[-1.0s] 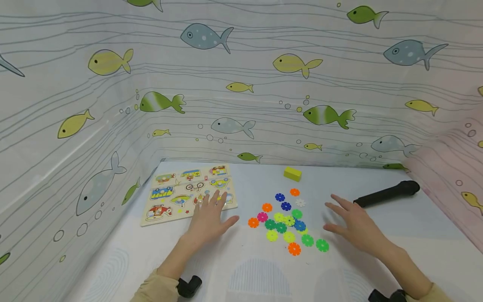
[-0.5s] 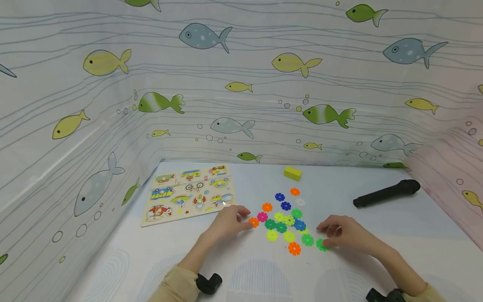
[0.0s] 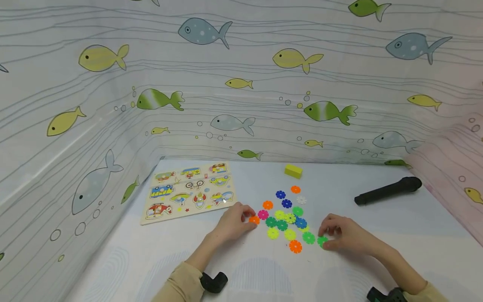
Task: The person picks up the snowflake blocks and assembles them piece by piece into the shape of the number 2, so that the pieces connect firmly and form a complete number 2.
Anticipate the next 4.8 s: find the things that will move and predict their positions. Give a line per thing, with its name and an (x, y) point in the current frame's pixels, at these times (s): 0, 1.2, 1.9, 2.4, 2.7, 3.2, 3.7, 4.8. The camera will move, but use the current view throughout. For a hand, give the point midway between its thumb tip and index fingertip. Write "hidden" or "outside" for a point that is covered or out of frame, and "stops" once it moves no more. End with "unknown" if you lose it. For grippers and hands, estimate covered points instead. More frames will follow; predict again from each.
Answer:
orange snowflake block: (254, 221) (260, 202) (271, 187) (269, 188) (272, 191) (273, 192) stops
green snowflake block: (322, 242) (315, 210) (293, 185) (292, 190) (289, 193) (286, 194) stops
left hand: (252, 223) (257, 203) (266, 186) (264, 187) (267, 190) (268, 192) (270, 194) (272, 195)
right hand: (317, 243) (310, 212) (290, 185) (290, 189) (288, 194) (283, 198) stops

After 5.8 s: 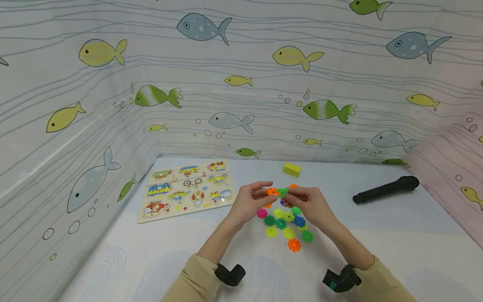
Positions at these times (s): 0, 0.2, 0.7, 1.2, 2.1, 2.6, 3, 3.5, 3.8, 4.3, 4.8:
light green snowflake block: (297, 211) (297, 211) (297, 211) (297, 211) (296, 209) (297, 205) (291, 190) (288, 190) stops
right hand: (280, 197) (279, 198) (287, 195) (291, 202) (292, 211) (293, 205) (287, 190) stops

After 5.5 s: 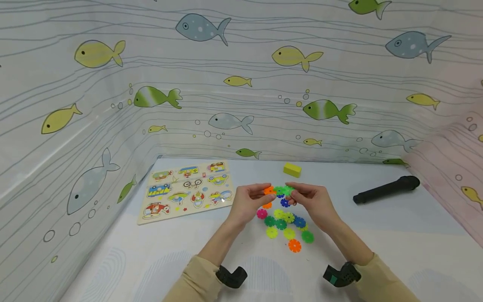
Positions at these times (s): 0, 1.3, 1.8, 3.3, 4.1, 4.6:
orange snowflake block: (269, 191) (270, 203) (267, 203) stops
green snowflake block: (278, 190) (276, 200) (271, 196) (271, 200) hidden hidden
light green snowflake block: (287, 191) (281, 193) (276, 189) stops
white snowflake block: hidden hidden hidden (300, 201) (297, 190) (289, 194)
right hand: (285, 189) (281, 191) (290, 186) (295, 203) (291, 192) (284, 192)

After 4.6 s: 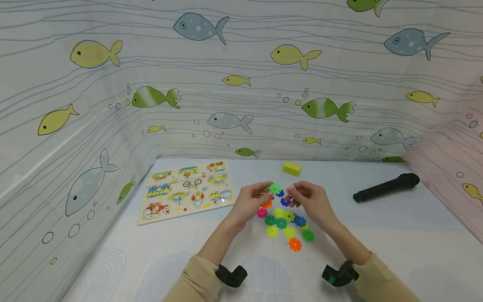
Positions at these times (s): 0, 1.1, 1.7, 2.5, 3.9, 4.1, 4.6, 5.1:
white snowflake block: (288, 193) (286, 189) (286, 190) (285, 191) (282, 186) stops
right hand: (284, 191) (284, 192) (282, 193) (279, 193) (282, 209) (282, 212) stops

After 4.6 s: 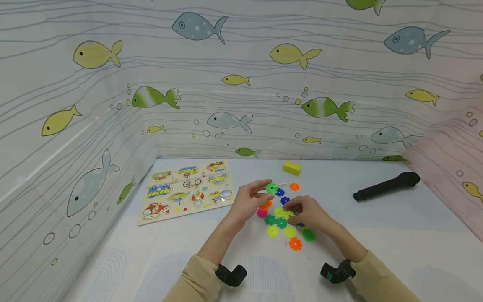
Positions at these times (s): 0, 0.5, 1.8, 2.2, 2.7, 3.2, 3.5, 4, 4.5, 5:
light green snowflake block: (272, 189) (272, 189) (272, 189) (273, 190) (272, 191) (271, 192) (270, 191) (271, 192) (273, 192) (266, 197)
white snowflake block: (281, 185) (281, 185) (282, 186) (282, 187) (281, 188) (280, 189) (279, 189) (279, 189) (281, 189) (273, 193)
yellow snowflake block: (289, 215) (290, 211) (292, 183) (290, 185) (288, 186) (289, 187) (288, 187) (287, 188) (289, 186) (282, 193)
right hand: (281, 216) (282, 213) (289, 183) (287, 184) (285, 187) (285, 188) (284, 187) (284, 188) (284, 186) (276, 193)

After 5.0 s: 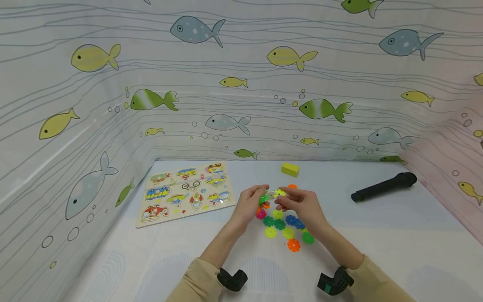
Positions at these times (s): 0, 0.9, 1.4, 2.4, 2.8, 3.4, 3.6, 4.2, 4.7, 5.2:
orange snowflake block: (262, 211) (251, 213) (255, 216) (259, 219) (260, 220) (262, 221) (262, 221) (266, 222) stops
green snowflake block: (263, 201) (254, 203) (258, 207) (260, 210) (261, 211) (262, 213) (262, 213) stops
blue snowflake block: (291, 220) (291, 220) (291, 220) (291, 220) (291, 220) (290, 215) (288, 211) (282, 199) (281, 196) (280, 195)
left hand: (263, 188) (252, 189) (263, 192) stops
right hand: (274, 194) (268, 201) (273, 196) (281, 200) (282, 216) (282, 217) (280, 215) (275, 206) (275, 203) (276, 199)

